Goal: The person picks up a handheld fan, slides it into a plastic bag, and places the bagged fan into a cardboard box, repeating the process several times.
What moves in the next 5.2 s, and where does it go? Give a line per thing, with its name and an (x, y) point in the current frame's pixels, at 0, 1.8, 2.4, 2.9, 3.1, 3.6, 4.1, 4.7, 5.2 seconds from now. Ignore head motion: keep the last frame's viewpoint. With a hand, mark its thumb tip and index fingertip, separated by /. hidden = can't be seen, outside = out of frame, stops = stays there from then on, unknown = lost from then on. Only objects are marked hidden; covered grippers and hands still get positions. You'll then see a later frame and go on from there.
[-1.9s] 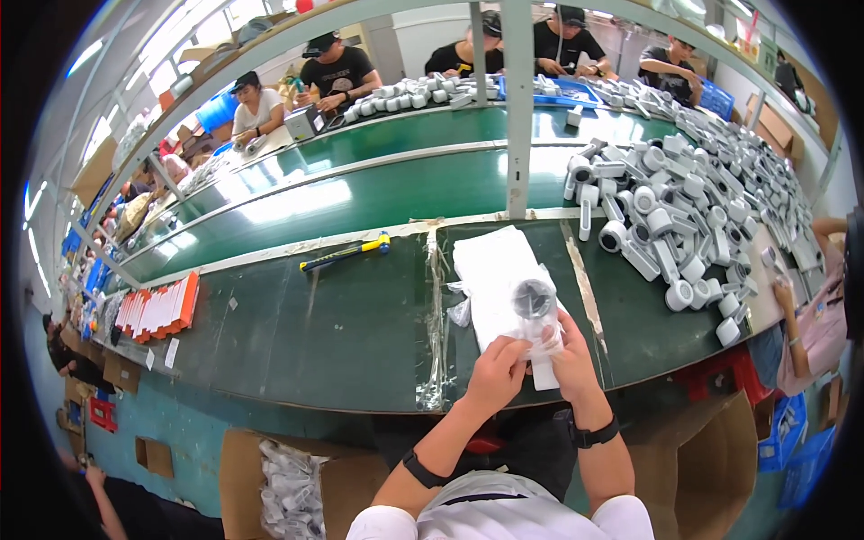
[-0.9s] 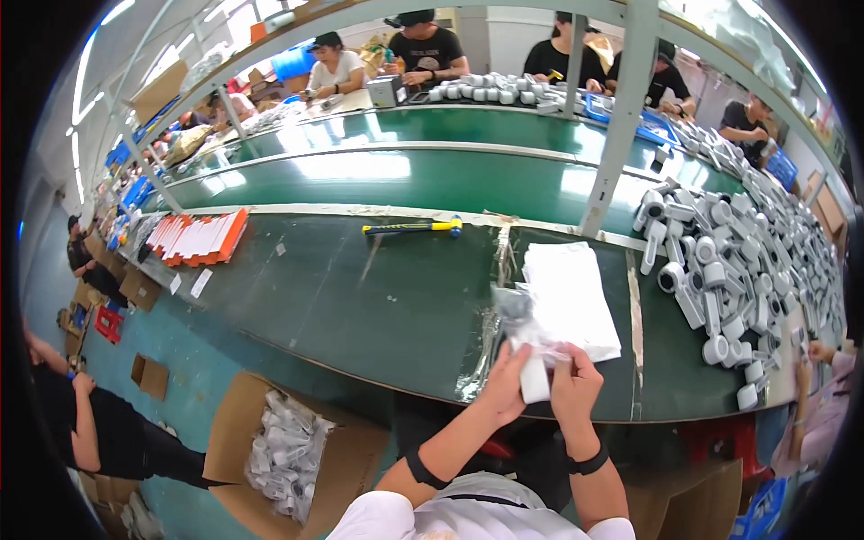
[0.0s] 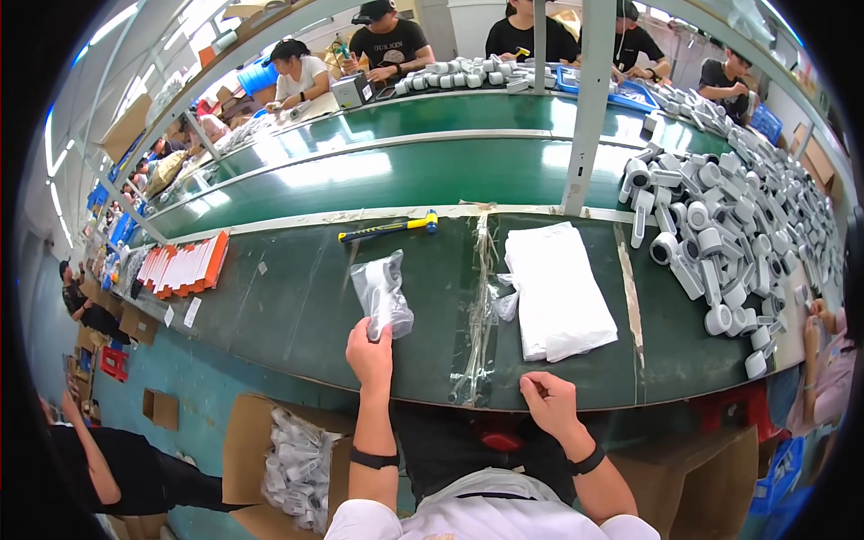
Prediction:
white handheld fan: (383, 297) (362, 302) stops
white handheld fan: hidden (667, 367) (646, 365) (648, 369) (650, 372) (633, 371) (579, 378) (583, 365) (594, 351)
clear plastic bag: (383, 294) (364, 300) stops
clear plastic bag: hidden hidden hidden hidden hidden (566, 298) (568, 298) (571, 300) (584, 331)
left hand: (386, 327)/(369, 317) (583, 354)/(576, 341) (574, 332)/(575, 327) (576, 329)/(580, 322) (579, 332)/(580, 325) (570, 315)/(570, 301) (570, 320)/(571, 311) (561, 327)/(563, 322) (577, 350)/(582, 342)
right hand: (524, 380)/(524, 378) (656, 377)/(653, 361) (636, 371)/(634, 361) (637, 374)/(633, 363) (637, 377)/(634, 366) (617, 381)/(619, 367) (582, 396)/(607, 348) (586, 377)/(591, 342) (590, 368)/(605, 341)

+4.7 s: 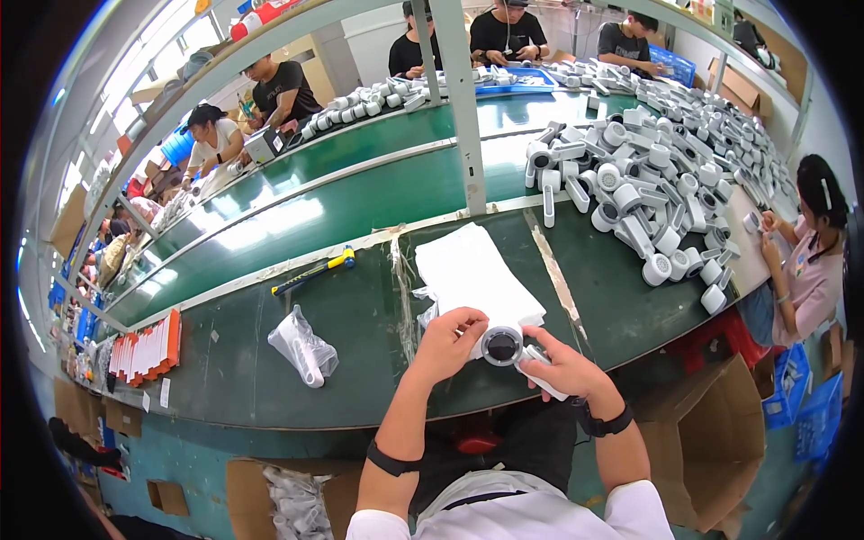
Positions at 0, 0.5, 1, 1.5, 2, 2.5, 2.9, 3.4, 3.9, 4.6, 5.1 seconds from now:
white handheld fan: (518, 355) (524, 339) (525, 337) (529, 322) (477, 339) (431, 330) (402, 334) (356, 335) (274, 365) stops
white handheld fan: (648, 254) (648, 254) (648, 254) (648, 254) (648, 254) (648, 254) (648, 254) (648, 254) (648, 254) (648, 254) (630, 260)
clear plastic bag: (486, 297) (508, 323) (518, 324) (529, 315) (477, 331) (437, 328) (407, 330) (353, 329) (274, 362) stops
left hand: (483, 325)/(485, 320) (504, 343)/(506, 334) (512, 355)/(520, 347) (522, 378)/(532, 368) (484, 349)/(492, 336) (439, 344)/(441, 337) (401, 351)/(414, 342) (369, 370)/(361, 351) (283, 379)/(266, 376) (377, 372)/(370, 363) (376, 370)/(370, 362)
right hand: (523, 366)/(522, 331) (527, 356)/(537, 326) (525, 345)/(541, 316) (533, 327)/(549, 303) (499, 341)/(492, 329) (501, 371)/(498, 363) (445, 374)/(452, 343) (454, 388)/(456, 383) (472, 385)/(475, 382) (619, 307)/(625, 299) (623, 279)/(642, 260)

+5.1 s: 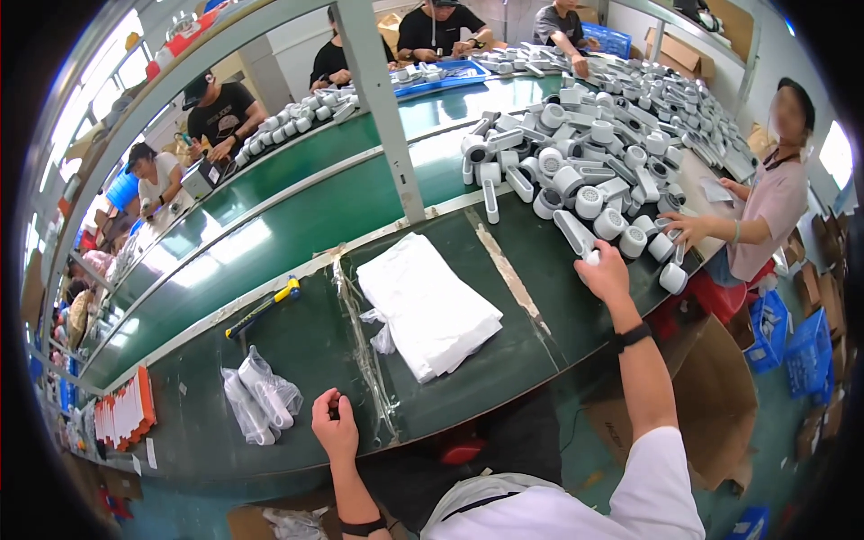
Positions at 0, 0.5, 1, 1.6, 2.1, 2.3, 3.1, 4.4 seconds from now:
white handheld fan: (583, 244) (452, 395) (480, 415) (547, 346) (526, 359) (521, 352) (480, 373) (474, 361)
left hand: (342, 399)/(335, 392) (478, 439)/(443, 380) (457, 429)/(479, 395) (458, 350)/(451, 342) (448, 339)/(446, 336) (450, 338)/(446, 334) (441, 328)/(441, 321) (433, 341)/(436, 338)
right hand: (578, 265)/(596, 242) (460, 431)/(470, 368) (509, 412)/(503, 391) (557, 373)/(557, 354) (526, 392)/(528, 368) (507, 387)/(513, 366) (502, 380)/(493, 341) (493, 366)/(484, 333)

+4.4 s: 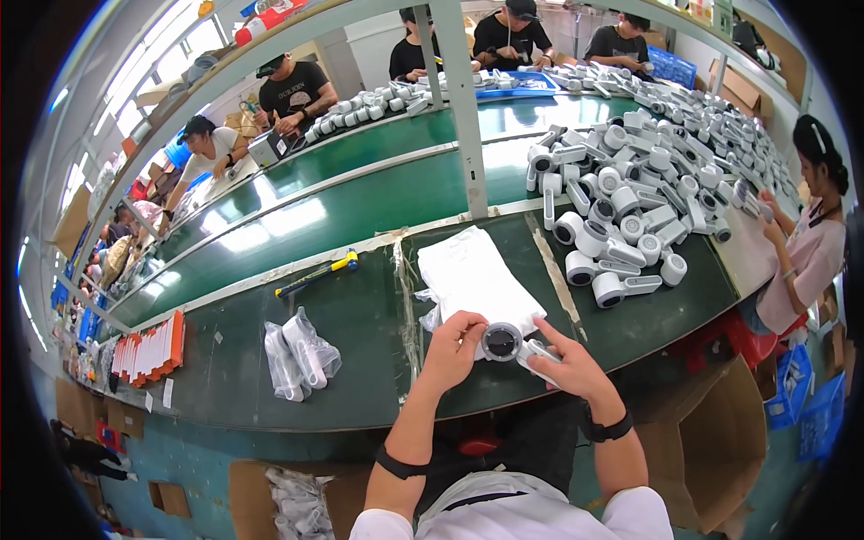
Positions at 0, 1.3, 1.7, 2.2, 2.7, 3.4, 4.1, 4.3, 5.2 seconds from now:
white handheld fan: (517, 350) (506, 320) (510, 325) (468, 343) (410, 359) (258, 374) (265, 371) stops
white handheld fan: (621, 288) (621, 288) (621, 288) (621, 288) (621, 288) (621, 288) (621, 288) (623, 289) (573, 346)
clear plastic bag: (489, 300) (497, 314) (508, 317) (468, 339) (409, 352) (257, 370) (266, 368) stops
left hand: (481, 327)/(484, 325) (528, 373)/(534, 365) (490, 372)/(490, 366) (462, 358)/(467, 344) (423, 371)/(416, 347) (270, 387)/(262, 392) (354, 379)/(350, 365) (454, 362)/(450, 346) (496, 327)/(493, 326)
right hand: (532, 360)/(529, 329) (527, 343)/(525, 316) (526, 331)/(516, 335) (495, 350)/(485, 339) (481, 366)/(477, 368) (479, 391)/(481, 393) (611, 306)/(614, 296) (634, 301)/(638, 279) (567, 357)/(570, 344)

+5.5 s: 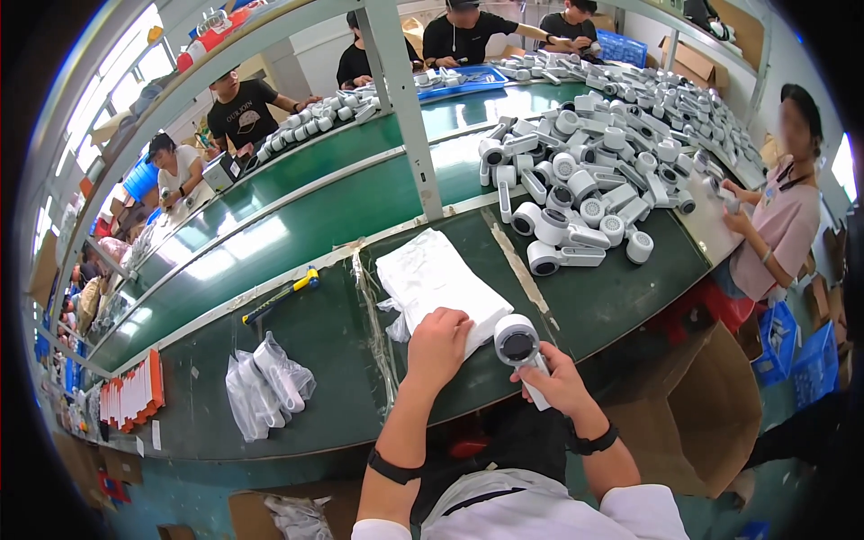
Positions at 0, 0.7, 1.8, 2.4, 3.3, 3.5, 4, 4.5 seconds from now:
white handheld fan: (522, 355) (519, 361) (482, 364) (487, 352) (495, 328) (484, 341) (450, 352) (430, 350)
clear plastic bag: hidden (448, 296) (447, 299) (453, 303) (497, 321) (482, 338) (441, 342) (436, 347)
left hand: (470, 326)/(464, 322) (463, 323)/(460, 320) (456, 338)/(463, 324) (454, 353)/(460, 331) (496, 403)/(501, 392) (478, 376)/(473, 370) (454, 362)/(466, 349) (422, 355)/(445, 349)
right hand: (522, 369)/(520, 353) (516, 376)/(516, 358) (498, 375)/(496, 314) (497, 364)/(500, 322) (492, 340)/(506, 315) (488, 342)/(488, 321) (469, 353)/(467, 352) (488, 374)/(487, 368)

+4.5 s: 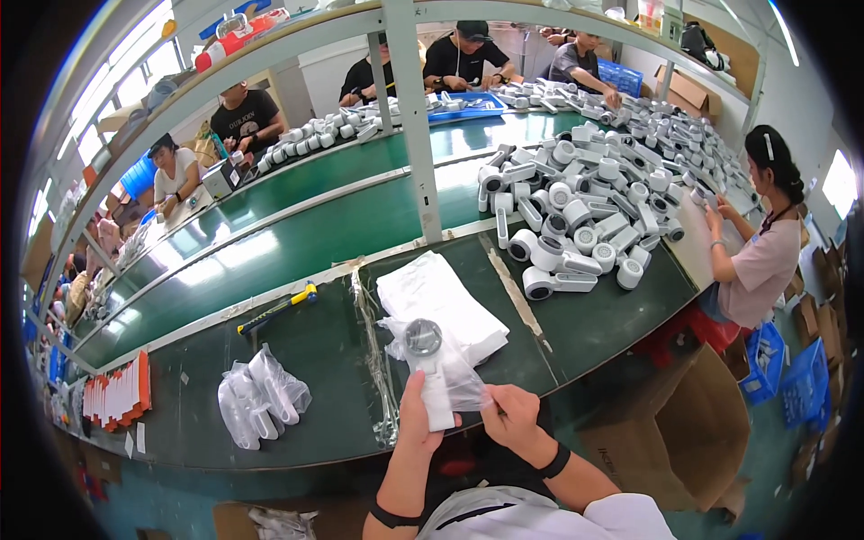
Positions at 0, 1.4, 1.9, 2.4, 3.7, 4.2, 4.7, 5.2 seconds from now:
white handheld fan: (429, 367) (341, 380) (192, 444) (217, 426) stops
white handheld fan: hidden hidden hidden hidden (585, 256) (597, 274) (551, 354) (484, 373)
clear plastic bag: (437, 364) (351, 377) (189, 443) (217, 423) stops
left hand: (420, 372)/(442, 368) (341, 402)/(353, 391) (208, 455)/(214, 460) (227, 429)/(220, 434) (463, 359)/(459, 356) (462, 353)/(457, 345) (460, 345)/(456, 342) (454, 338)/(451, 334)
right hand: (485, 391)/(485, 386) (463, 405)/(462, 408) (474, 390)/(474, 395) (474, 395)/(473, 400) (569, 270)/(574, 247) (589, 296)/(582, 286) (534, 381)/(536, 360) (503, 388)/(509, 340)

